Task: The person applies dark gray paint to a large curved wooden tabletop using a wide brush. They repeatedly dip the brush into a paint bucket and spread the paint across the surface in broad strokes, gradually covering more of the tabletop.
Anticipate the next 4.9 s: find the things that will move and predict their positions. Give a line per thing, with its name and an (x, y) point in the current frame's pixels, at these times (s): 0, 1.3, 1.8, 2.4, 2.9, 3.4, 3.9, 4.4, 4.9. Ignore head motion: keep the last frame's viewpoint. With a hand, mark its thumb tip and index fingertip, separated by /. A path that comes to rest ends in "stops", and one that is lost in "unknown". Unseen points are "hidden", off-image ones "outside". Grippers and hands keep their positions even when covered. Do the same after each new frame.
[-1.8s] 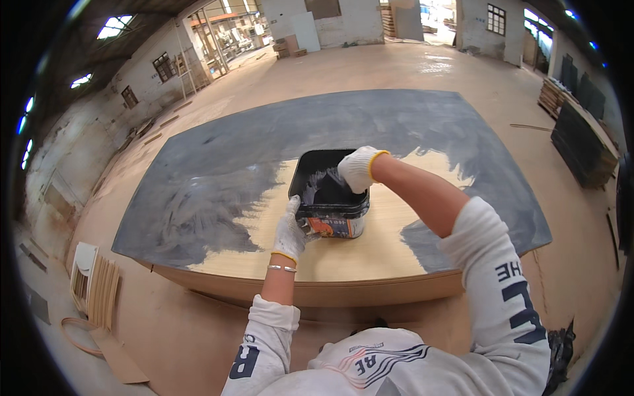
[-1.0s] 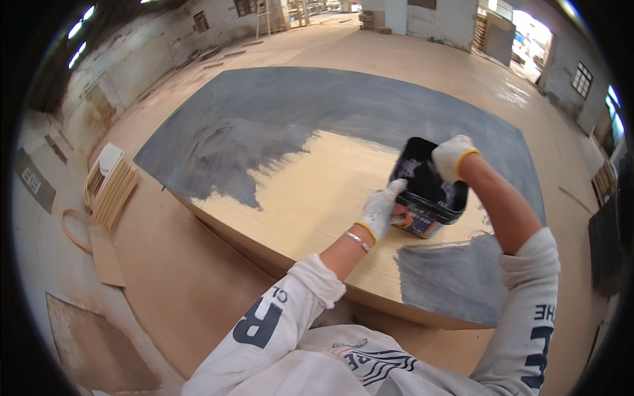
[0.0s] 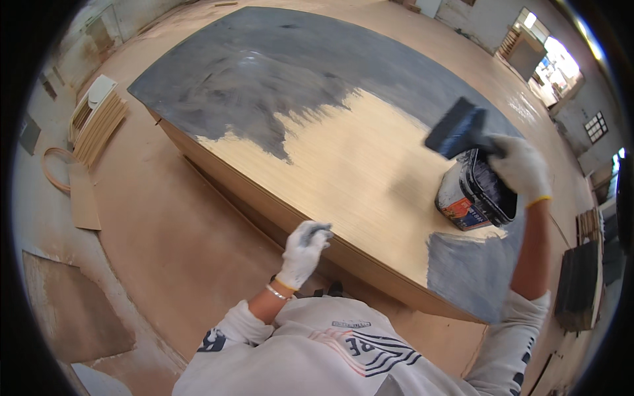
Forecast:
wide black paintbrush: (460, 132) (327, 119) (377, 182) (270, 137) (314, 168) (229, 130) (227, 131) (275, 166) (355, 219)
left hand: (323, 232)/(327, 226) (229, 254)/(231, 251) (225, 265)/(227, 263) (219, 275)/(220, 272) (244, 330)/(245, 330) (244, 334)/(244, 334) (250, 343)/(251, 343) (236, 327)/(236, 327) (277, 338)/(277, 338)
right hand: (497, 160)/(490, 140) (345, 133)/(344, 120) (397, 203)/(397, 186) (294, 132)/(283, 126) (330, 139)/(318, 151) (241, 103)/(233, 116) (243, 105)/(230, 116) (292, 134)/(280, 149) (377, 194)/(362, 202)

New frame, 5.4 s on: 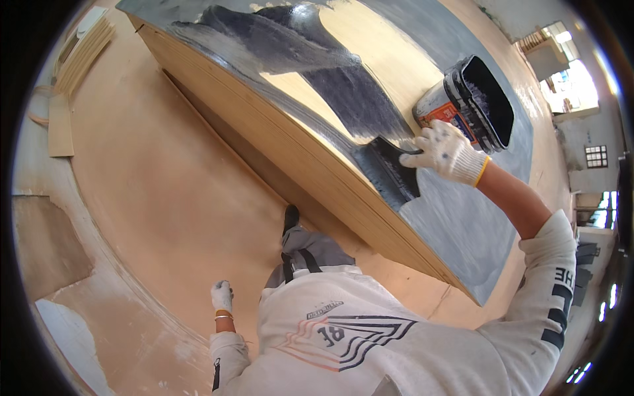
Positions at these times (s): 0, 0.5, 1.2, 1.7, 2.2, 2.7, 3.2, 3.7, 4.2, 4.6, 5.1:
wide black paintbrush: (389, 170) (350, 144) (350, 123) (334, 98) (376, 125) (331, 91) (237, 41) (233, 22) (320, 27) (310, 13) (347, 20)
left hand: (226, 281)/(226, 281) (249, 307)/(249, 306) (244, 294)/(244, 294) (225, 279)/(226, 278) (239, 281)/(240, 283) (217, 233)/(218, 234) (212, 257)/(214, 259) (170, 191)/(171, 193) (178, 183)/(179, 186) (177, 158)/(180, 160) (185, 163)/(186, 165)
right hand: (426, 157)/(408, 158) (382, 116)/(360, 125) (385, 101)/(363, 108) (348, 83)/(346, 68) (404, 117)/(385, 118) (350, 78)/(339, 74) (248, 23)/(246, 23) (257, 9)/(250, 12) (339, 28)/(337, 25) (318, 19)/(321, 21) (348, 27)/(359, 27)

